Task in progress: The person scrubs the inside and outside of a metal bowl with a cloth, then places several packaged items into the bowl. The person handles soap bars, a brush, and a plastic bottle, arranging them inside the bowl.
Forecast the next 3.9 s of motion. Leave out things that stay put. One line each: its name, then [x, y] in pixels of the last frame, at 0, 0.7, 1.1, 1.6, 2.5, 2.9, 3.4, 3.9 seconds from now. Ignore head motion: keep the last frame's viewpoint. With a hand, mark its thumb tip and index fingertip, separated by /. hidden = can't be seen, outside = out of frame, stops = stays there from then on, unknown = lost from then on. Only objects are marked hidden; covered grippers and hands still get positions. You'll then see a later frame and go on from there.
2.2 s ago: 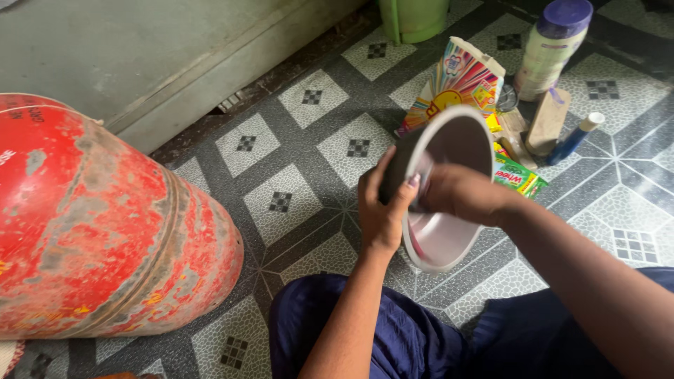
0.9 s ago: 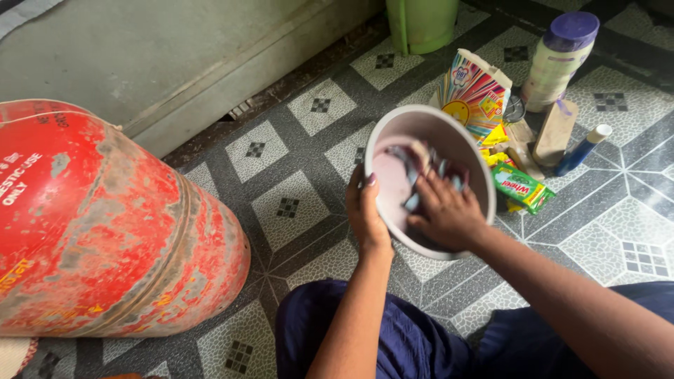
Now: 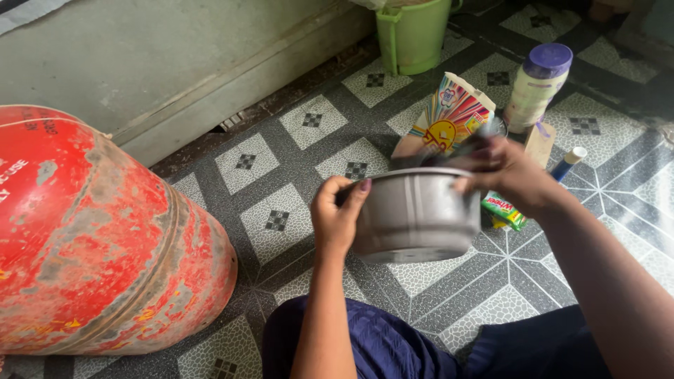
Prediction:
grey metal bowl: [413, 214] [405, 201] [430, 197] [429, 176] [460, 195] [489, 227] [497, 195] [454, 191]
striped cloth: [463, 153] [390, 175] [434, 148] [399, 173] [454, 180] [471, 183] [580, 153] hidden
left hand: [368, 184]/[359, 198] [397, 205]/[391, 181] [426, 200]/[426, 216] [378, 196]/[407, 188] [413, 216]/[428, 230] [435, 242]/[422, 261] [436, 238]/[430, 221] [395, 202]/[416, 221]
right hand: [459, 192]/[455, 164] [396, 238]/[396, 179] [461, 161]/[454, 136] [417, 231]/[406, 188] [426, 202]/[420, 176] [520, 160]/[502, 162] [571, 109]/[551, 125] [409, 211]/[407, 178]

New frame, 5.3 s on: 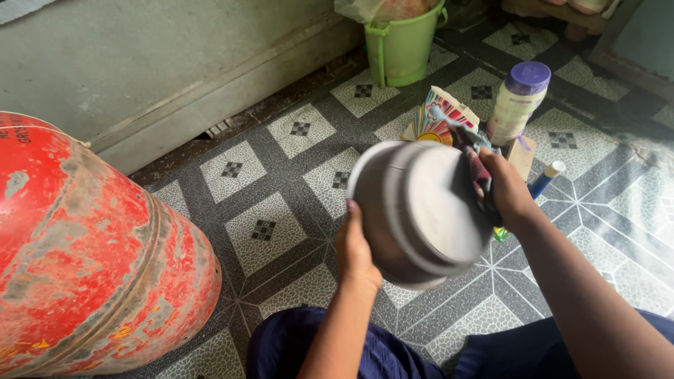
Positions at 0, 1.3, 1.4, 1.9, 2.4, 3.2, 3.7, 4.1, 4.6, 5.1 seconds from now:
grey metal bowl: [419, 214] [418, 223] [398, 207] [364, 213] [370, 222] [331, 216] [326, 213] [330, 211] [335, 206] [352, 219]
striped cloth: [476, 168] [500, 201] [484, 204] [411, 197] [374, 256] [335, 269] [337, 212] [325, 209] [352, 188] hidden
left hand: [347, 205]/[364, 201] [417, 246]/[392, 249] [363, 211]/[357, 201] [338, 212]/[326, 182] [328, 219]/[330, 189] [293, 210]/[288, 191] [292, 203]/[287, 188] [297, 202]/[293, 187] [311, 201]/[310, 180] [331, 202]/[330, 193]
right hand: [483, 148]/[467, 153] [476, 181]/[465, 183] [462, 191]/[458, 190] [407, 204]/[416, 180] [373, 279]/[360, 255] [325, 272]/[315, 257] [328, 238]/[328, 211] [309, 246]/[303, 216] [340, 223]/[339, 189] [336, 237]/[328, 243]

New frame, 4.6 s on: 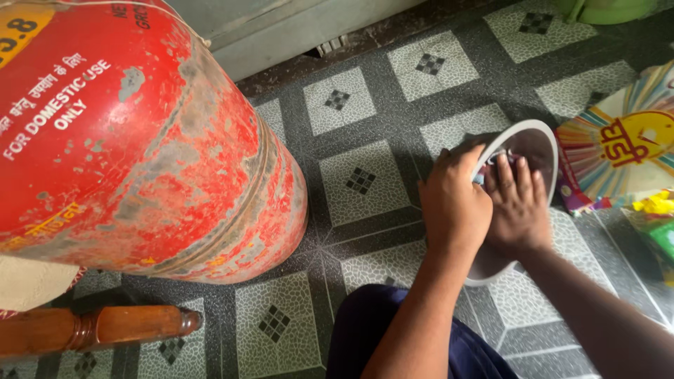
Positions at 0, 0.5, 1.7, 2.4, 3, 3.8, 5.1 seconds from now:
grey metal bowl: [508, 195] [542, 224] [452, 176] [476, 209] [595, 275] [579, 260] [588, 263]
striped cloth: [500, 166] hidden outside outside outside stops
green Wheel soap bar: outside outside outside outside outside [537, 258] [534, 272]
left hand: [470, 179]/[478, 149] [520, 193]/[512, 177] [416, 213]/[385, 206] [524, 264]/[535, 243] outside [479, 219]/[475, 198] [509, 224]/[482, 197]
right hand: [476, 208]/[487, 165] [477, 229]/[454, 229] outside outside outside [535, 286]/[572, 272] outside

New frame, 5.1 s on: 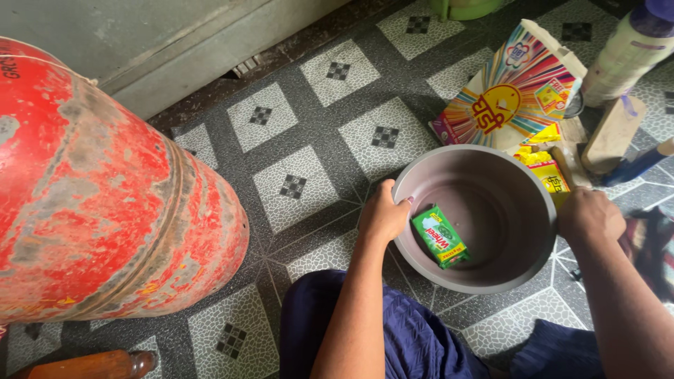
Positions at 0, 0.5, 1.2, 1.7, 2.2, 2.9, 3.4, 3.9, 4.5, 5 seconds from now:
yellow Ghadi soap bar: [550, 179] [574, 169] [432, 223] [437, 229] stops
colourful detergent packet: [508, 97] [508, 97] [508, 97] [503, 94] [450, 87] [353, 108] [355, 100] stops
colourful detergent packet: hidden hidden hidden hidden hidden [497, 109] [483, 98] [476, 81] [390, 128] [400, 131]
left hand: [409, 199]/[388, 180] [408, 198]/[386, 178] [400, 199]/[388, 175] [412, 186]/[390, 173] [408, 177]/[389, 167] [398, 168]/[377, 160] [401, 170]/[379, 162] [399, 168]/[377, 161] [379, 171]/[351, 151] [407, 177]/[393, 159]
right hand: [560, 213]/[577, 203] [563, 205]/[600, 209] [433, 261]/[453, 228] [524, 116]/[537, 116] [472, 87]/[474, 90] [400, 105]/[398, 103] [488, 100]/[522, 60] [503, 65]/[506, 66] [413, 104]/[415, 102] [522, 120]/[559, 83]

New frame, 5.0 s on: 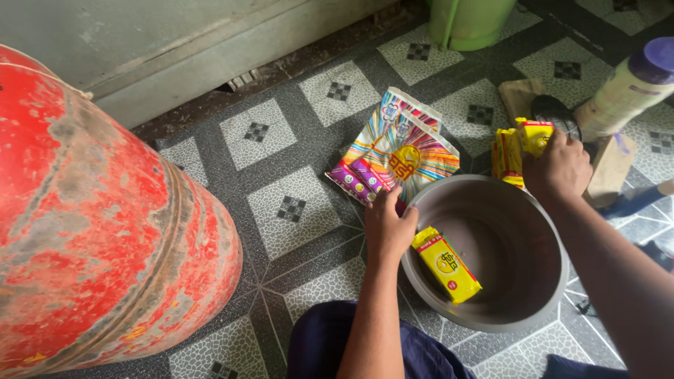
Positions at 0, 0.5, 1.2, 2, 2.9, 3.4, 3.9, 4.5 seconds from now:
yellow Ghadi soap bar: [536, 139] [489, 227] [480, 265] stops
teal soap bar in clear wrapper: hidden [536, 150] [536, 150] [488, 217] [472, 251] stops
small yellow No.1 soap pack: hidden hidden hidden [526, 152] [526, 152] [527, 143] [532, 174] [435, 192]
left hand: [413, 208]/[398, 188] [415, 210]/[400, 196] [417, 207]/[402, 194] [417, 207]/[402, 194] [418, 205]/[403, 193] [414, 206]/[401, 194] [425, 202]/[411, 187] [440, 196]/[425, 194]
right hand: [524, 156]/[561, 124] [481, 244]/[500, 222] [507, 193]/[529, 190] [486, 237]/[503, 211] [487, 210]/[496, 193] [516, 160]/[551, 147] [513, 203]/[551, 172] [505, 162]/[538, 163]

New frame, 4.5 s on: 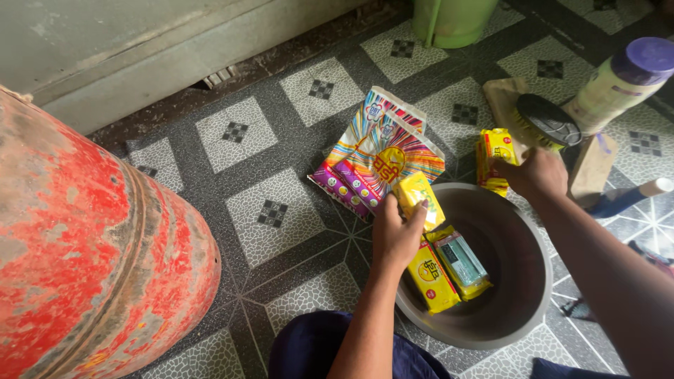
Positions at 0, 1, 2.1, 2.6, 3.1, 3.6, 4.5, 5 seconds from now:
small yellow No.1 soap pack: [418, 200] [419, 211] [419, 208] [417, 207] [426, 209] [420, 210] [464, 226] [454, 228]
yellow Ghadi soap bar: [497, 153] [479, 236] [480, 249] stops
yellow Ghadi soap bar: [491, 181] [491, 181] [491, 181] [487, 162] [531, 237] [448, 312] [477, 297] [477, 297]
left hand: [424, 204]/[409, 201] [426, 210]/[411, 208] [429, 211]/[411, 207] [426, 212]/[410, 207] [437, 213]/[417, 207] [428, 212]/[409, 207] [446, 229]/[445, 210] [436, 224]/[442, 213]
right hand: [490, 165]/[523, 167] [487, 265]/[507, 241] [489, 185]/[512, 174] [480, 172]/[508, 177] [537, 261]/[550, 243] [422, 303]/[449, 269] [487, 237]/[512, 201] [505, 227]/[521, 199]

